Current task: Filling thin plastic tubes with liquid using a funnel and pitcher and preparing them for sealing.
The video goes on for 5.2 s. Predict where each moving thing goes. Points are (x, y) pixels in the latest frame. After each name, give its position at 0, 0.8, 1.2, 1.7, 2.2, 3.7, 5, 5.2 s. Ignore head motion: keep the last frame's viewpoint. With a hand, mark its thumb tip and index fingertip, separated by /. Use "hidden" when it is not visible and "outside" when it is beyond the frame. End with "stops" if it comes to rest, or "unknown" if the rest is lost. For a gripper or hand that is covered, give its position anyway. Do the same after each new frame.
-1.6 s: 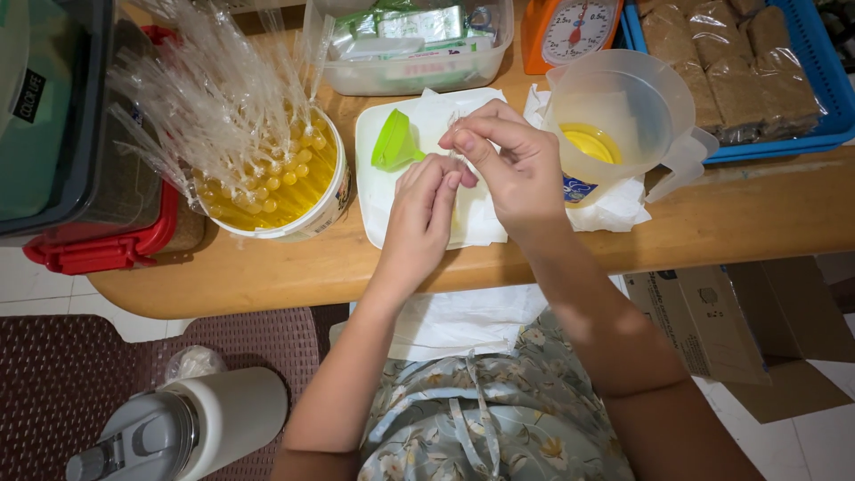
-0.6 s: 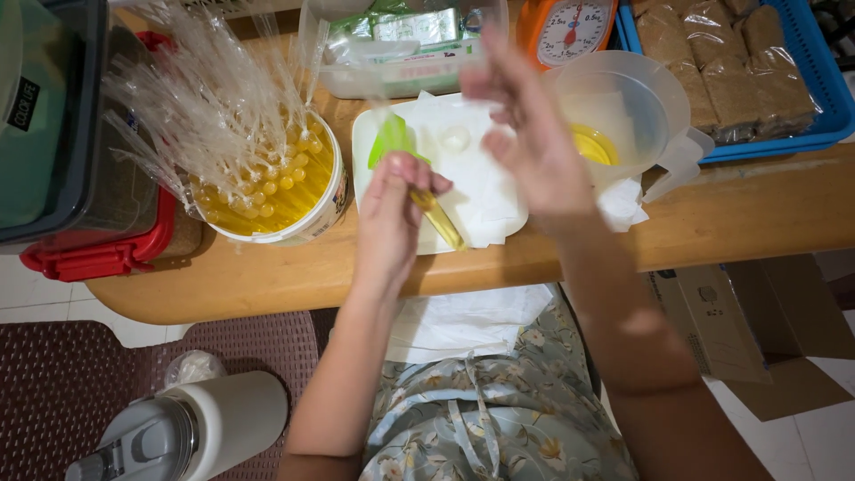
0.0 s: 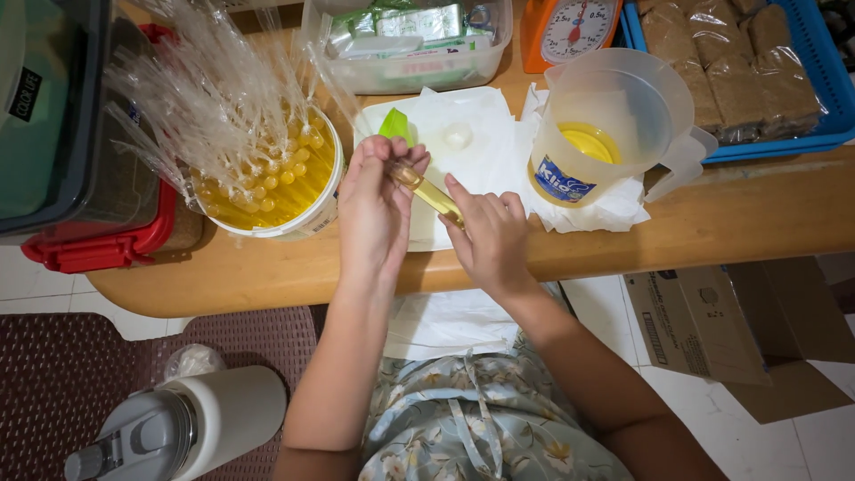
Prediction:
thin clear plastic tube of yellow liquid: (426, 191) (428, 199) (421, 206) (420, 208) hidden (423, 199) (443, 204) (437, 212)
left hand: (368, 147)/(386, 154) (378, 155)/(394, 166) (377, 154)/(395, 164) (377, 157)/(399, 168) (409, 173)/(425, 196) (417, 174)/(423, 170) (451, 218)/(448, 192) (454, 226)/(451, 203)
right hand: (443, 213)/(446, 180) (446, 235)/(458, 215) (436, 250)/(442, 216) (425, 258)/(451, 223) (459, 227)/(424, 194) (460, 186)/(431, 173) (457, 174)/(467, 184) (452, 189)/(467, 197)

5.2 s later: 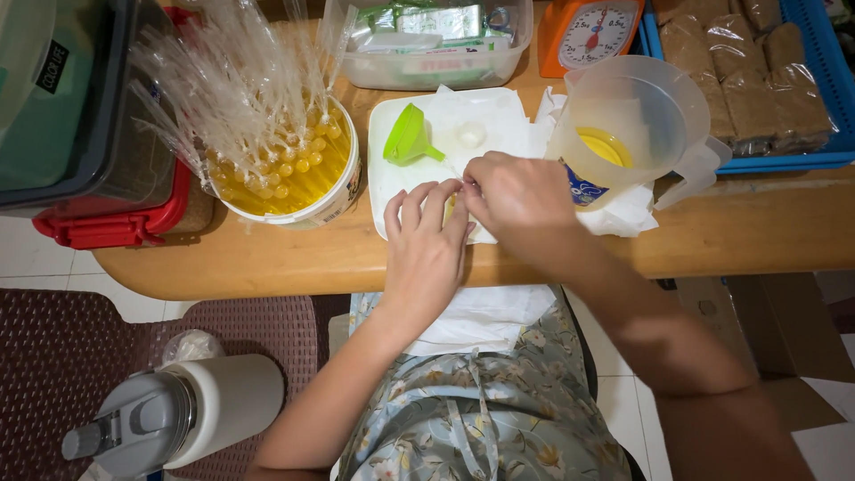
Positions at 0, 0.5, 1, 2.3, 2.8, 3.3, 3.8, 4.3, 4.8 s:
thin clear plastic tube of yellow liquid: (452, 207) (460, 210) (454, 210) (450, 213) (458, 207) (471, 224) (418, 219) (263, 170) (232, 177)
left hand: (468, 221)/(466, 198) (455, 224)/(469, 185) (461, 194)/(446, 183) (449, 199)/(426, 153) (456, 178)/(452, 188) (489, 132)/(488, 141) (382, 154)/(386, 103) (244, 181)/(238, 173) (211, 145)/(237, 150)
right hand: (468, 185)/(481, 194) (474, 185)/(466, 185) (475, 194)/(467, 190) (454, 198)/(448, 201) (465, 190)/(464, 194) (478, 193)/(484, 202) (417, 195)/(419, 190) (262, 137)/(256, 130) (219, 157)/(201, 157)

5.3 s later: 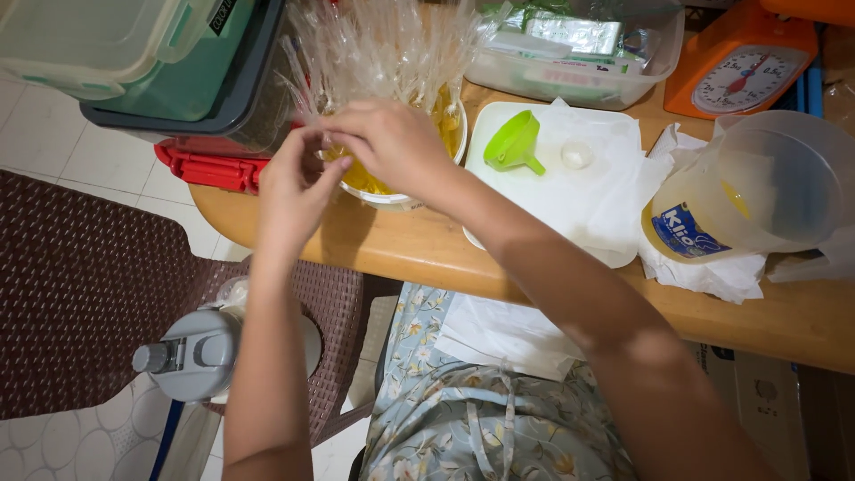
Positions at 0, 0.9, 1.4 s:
left hand: (345, 162)/(326, 141) (407, 148)/(397, 122) (422, 154)/(403, 136)
right hand: (335, 136)/(323, 138) (458, 127)/(450, 122) (502, 136)/(497, 144)

